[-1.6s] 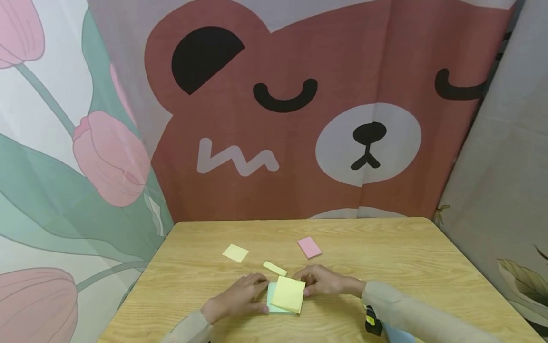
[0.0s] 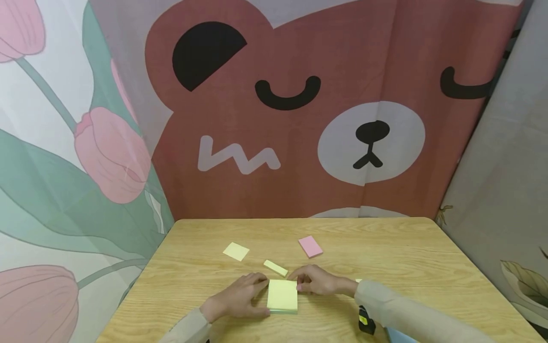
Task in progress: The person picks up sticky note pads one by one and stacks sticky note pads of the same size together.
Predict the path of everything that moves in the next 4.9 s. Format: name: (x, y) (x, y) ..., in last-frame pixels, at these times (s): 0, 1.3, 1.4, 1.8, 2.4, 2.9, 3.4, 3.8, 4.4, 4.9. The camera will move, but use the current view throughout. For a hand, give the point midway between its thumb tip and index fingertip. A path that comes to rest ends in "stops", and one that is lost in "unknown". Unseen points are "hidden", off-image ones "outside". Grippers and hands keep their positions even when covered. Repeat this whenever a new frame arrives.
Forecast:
left hand: (272, 298) (272, 300) (272, 299) (273, 296) (276, 299) (276, 298) (278, 299) (279, 293) (274, 281) (266, 271)
right hand: (293, 286) (292, 285) (293, 285) (294, 283) (306, 278) (316, 278) (323, 278) (331, 282) (341, 293) (350, 299)

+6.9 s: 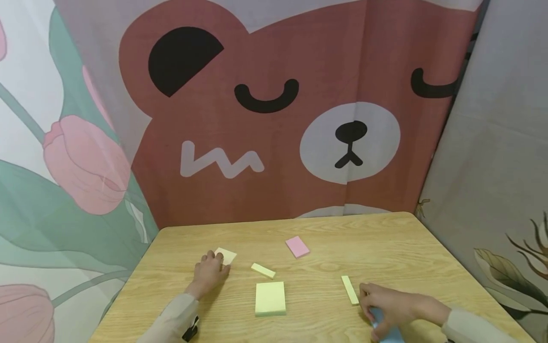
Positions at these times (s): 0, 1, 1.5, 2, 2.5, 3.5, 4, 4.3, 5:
right hand: (377, 332) (382, 337) (375, 331) (377, 324) (377, 322) (377, 322) (378, 323) (375, 318) (371, 311)

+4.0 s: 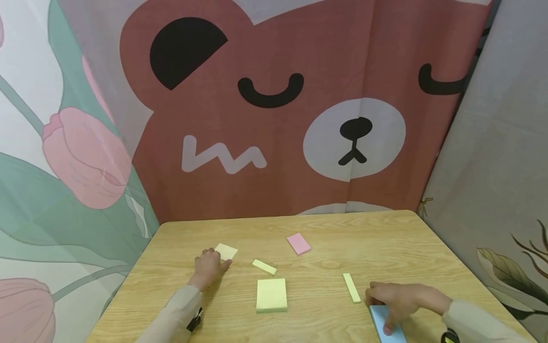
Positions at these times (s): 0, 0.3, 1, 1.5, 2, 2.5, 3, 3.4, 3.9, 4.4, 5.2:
blue rectangular sticky note pad: (388, 324) (388, 324) (386, 323) (385, 322) (379, 321) (369, 319) (359, 315) (350, 312) (341, 309) (331, 304) (319, 297)
right hand: (380, 322) (377, 317) (374, 310) (374, 309) (370, 307) (362, 303) (352, 299) (344, 297) (335, 294) (324, 289) (315, 283)

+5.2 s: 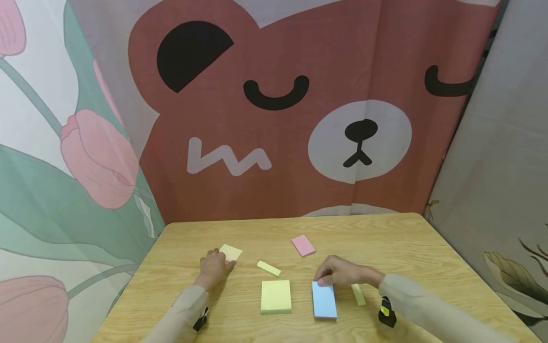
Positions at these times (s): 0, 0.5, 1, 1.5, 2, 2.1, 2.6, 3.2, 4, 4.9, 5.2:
blue rectangular sticky note pad: (324, 299) (319, 298) (314, 297) stops
right hand: (319, 285) (314, 284) (309, 282) (306, 283) (306, 283) (306, 283) (307, 285) (310, 293) (320, 297) stops

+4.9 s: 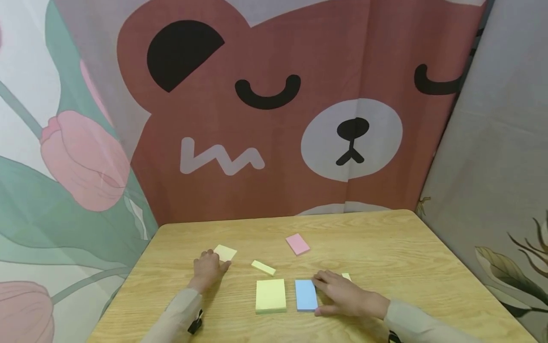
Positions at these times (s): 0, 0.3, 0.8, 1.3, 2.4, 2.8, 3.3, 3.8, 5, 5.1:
left hand: (225, 268) (224, 265) (224, 261) (223, 261) (218, 261) (216, 261) (211, 255) (213, 254) (221, 248) (223, 247)

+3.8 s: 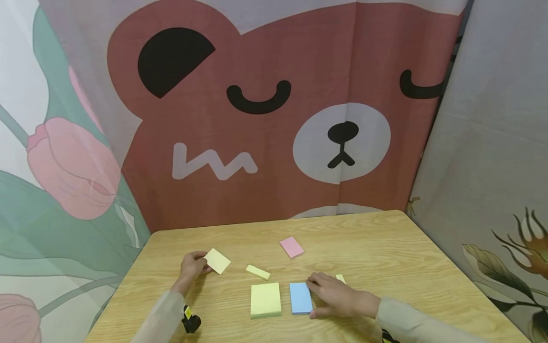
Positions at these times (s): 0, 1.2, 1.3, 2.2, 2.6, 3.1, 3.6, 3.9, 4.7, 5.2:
pale yellow rectangular sticky note pad: (218, 261) (225, 255) (227, 254) (237, 257) (246, 258) (254, 261) (265, 264) (271, 267) (287, 277) (297, 285)
left hand: (207, 259) (215, 253) (217, 252) (229, 253) (237, 254) (246, 256) (257, 259) (264, 261) (282, 269) (291, 275)

